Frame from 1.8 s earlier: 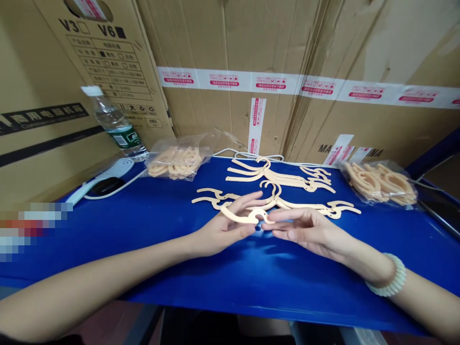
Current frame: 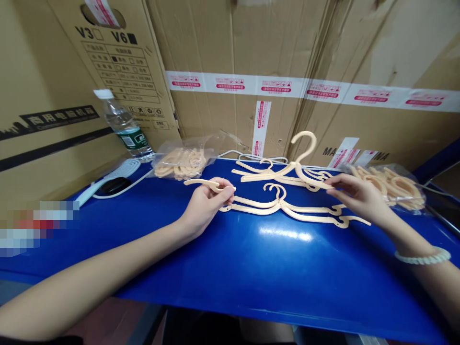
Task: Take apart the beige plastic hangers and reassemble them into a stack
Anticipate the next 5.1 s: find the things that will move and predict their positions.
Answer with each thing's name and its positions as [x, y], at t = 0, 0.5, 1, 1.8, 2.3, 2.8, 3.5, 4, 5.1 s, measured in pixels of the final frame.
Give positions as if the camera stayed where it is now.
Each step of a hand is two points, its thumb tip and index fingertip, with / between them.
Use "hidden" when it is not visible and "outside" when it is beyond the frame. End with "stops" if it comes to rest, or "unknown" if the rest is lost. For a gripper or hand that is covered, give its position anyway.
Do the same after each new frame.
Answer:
beige plastic hanger body: [295, 167] [286, 192] [284, 199] [284, 176] [282, 192] [280, 215] [286, 208] stops
beige hanger end piece: [208, 184] [218, 186] [219, 188] [206, 185] [210, 213] [210, 210] [218, 204] [217, 204] [209, 204]
left hand: [239, 189]/[232, 190] [241, 195]/[232, 199] [242, 200]/[231, 203] [233, 187]/[227, 190] [259, 269]/[269, 256] [258, 264]/[264, 241] [256, 263]/[268, 233] [254, 248]/[264, 221] [241, 213]/[248, 201]
right hand: [325, 190]/[325, 186] [325, 196]/[325, 193] [324, 201]/[323, 198] [323, 204]/[320, 199] [328, 215]/[324, 209] [331, 230]/[330, 228] [325, 215]/[331, 215] [327, 221]/[313, 194] [327, 216]/[321, 206]

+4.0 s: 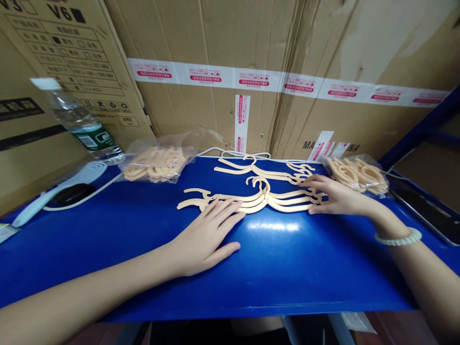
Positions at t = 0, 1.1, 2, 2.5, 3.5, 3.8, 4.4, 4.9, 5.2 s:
beige hanger end piece: [198, 203] [189, 205] [196, 209] stops
beige hanger end piece: [300, 169] [300, 169] [300, 169] [300, 169] [306, 172] [308, 173] [317, 166] [249, 221] [219, 197]
left hand: [239, 244]/[248, 217] [225, 210]/[232, 197] [233, 234]/[246, 239] [233, 236]/[246, 238] [232, 235]/[246, 239] [233, 237]/[247, 239] [242, 249]/[259, 247] [247, 237]/[258, 217] [236, 214]/[222, 216]
right hand: [308, 210]/[295, 186] [307, 206]/[303, 197] [310, 187]/[306, 182] [316, 181]/[307, 174] [323, 182]/[313, 179] [320, 180]/[316, 180] [325, 163]/[326, 168] [265, 213]/[267, 218] [287, 186]/[279, 182]

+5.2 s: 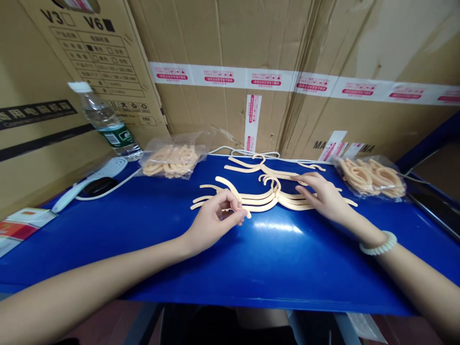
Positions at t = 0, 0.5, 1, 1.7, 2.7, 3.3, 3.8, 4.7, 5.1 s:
beige plastic hanger body: [261, 168] [261, 167] [275, 155] [285, 178] [276, 190] [282, 156] [275, 198] [279, 208] [279, 202]
beige hanger end piece: [234, 193] [214, 187] [199, 182] [208, 179] [204, 183] [198, 178] [199, 227] [203, 218] [210, 201]
left hand: [247, 210]/[233, 212] [240, 199]/[231, 193] [230, 185]/[227, 184] [230, 186]/[220, 190] [231, 192]/[216, 195] [230, 187]/[222, 188] [251, 264]/[269, 253] [252, 244]/[254, 224] [250, 240]/[250, 211]
right hand: [296, 186]/[288, 182] [294, 181]/[292, 179] [307, 182]/[309, 178] [318, 190]/[317, 187] [316, 195]/[316, 191] [318, 190]/[317, 186] [320, 214]/[324, 212] [322, 210]/[323, 211] [318, 208]/[323, 208]

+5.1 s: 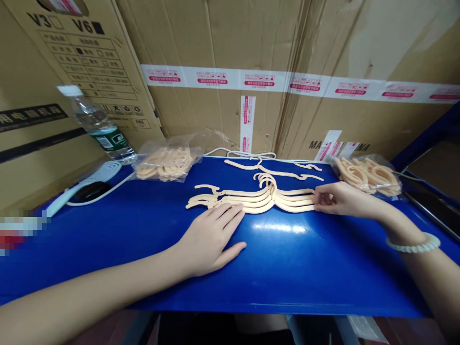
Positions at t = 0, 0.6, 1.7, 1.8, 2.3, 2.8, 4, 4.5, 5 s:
beige hanger end piece: [308, 167] [308, 167] [308, 167] [308, 167] [308, 167] [314, 173] [260, 218] [222, 197] [220, 195]
left hand: [245, 242]/[245, 213] [243, 240]/[245, 215] [243, 243]/[252, 239] [243, 243]/[252, 238] [244, 242]/[252, 239] [245, 244]/[252, 239] [253, 246]/[268, 216] [238, 210]/[220, 211] [236, 211]/[220, 195]
right hand: [314, 208]/[319, 208] [312, 204]/[320, 204] [326, 176]/[319, 173] [324, 176]/[316, 171] [318, 178]/[312, 174] [330, 178]/[325, 180] [270, 218]/[278, 221] [302, 182]/[297, 172] [300, 179]/[299, 178]

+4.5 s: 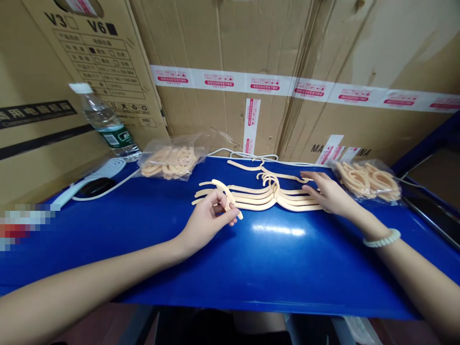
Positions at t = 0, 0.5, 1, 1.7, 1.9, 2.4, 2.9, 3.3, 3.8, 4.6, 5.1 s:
beige plastic hanger body: [262, 168] [263, 168] [265, 170] [276, 160] [282, 159] [286, 168] [289, 172] [288, 173] [277, 181] [277, 169] [272, 197]
beige hanger end piece: [228, 196] [227, 194] [224, 188] [199, 189] [199, 181] [204, 183] [209, 185] [211, 185] [204, 185] [213, 197] [202, 218]
left hand: [242, 210]/[224, 210] [240, 211]/[224, 195] [237, 205]/[224, 187] [231, 192]/[227, 190] [228, 186]/[223, 186] [229, 186]/[223, 192] [229, 192]/[221, 194] [229, 195]/[223, 194] [227, 197]/[217, 196] [250, 267]/[268, 259] [250, 258]/[260, 240]
right hand: [304, 185]/[299, 175] [302, 181]/[300, 180] [307, 181]/[309, 183] [325, 179]/[324, 181] [329, 180]/[327, 182] [330, 180]/[328, 183] [333, 177]/[329, 179] [332, 177]/[329, 179] [329, 181]/[325, 183] [331, 194]/[332, 197] [327, 209]/[329, 213]

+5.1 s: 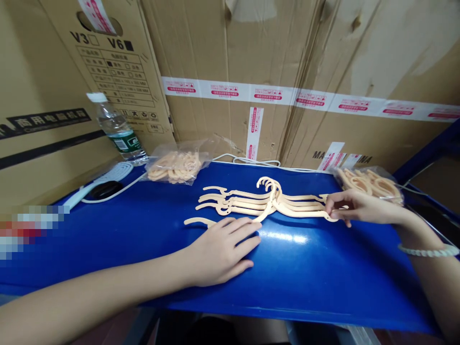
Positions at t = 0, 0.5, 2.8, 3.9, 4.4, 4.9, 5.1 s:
beige plastic hanger body: [274, 202] [278, 215] [268, 194] stops
beige hanger end piece: [206, 222] [211, 209] [211, 188] stops
left hand: [252, 263]/[263, 245] [252, 264]/[264, 243] [244, 230]/[253, 217] stops

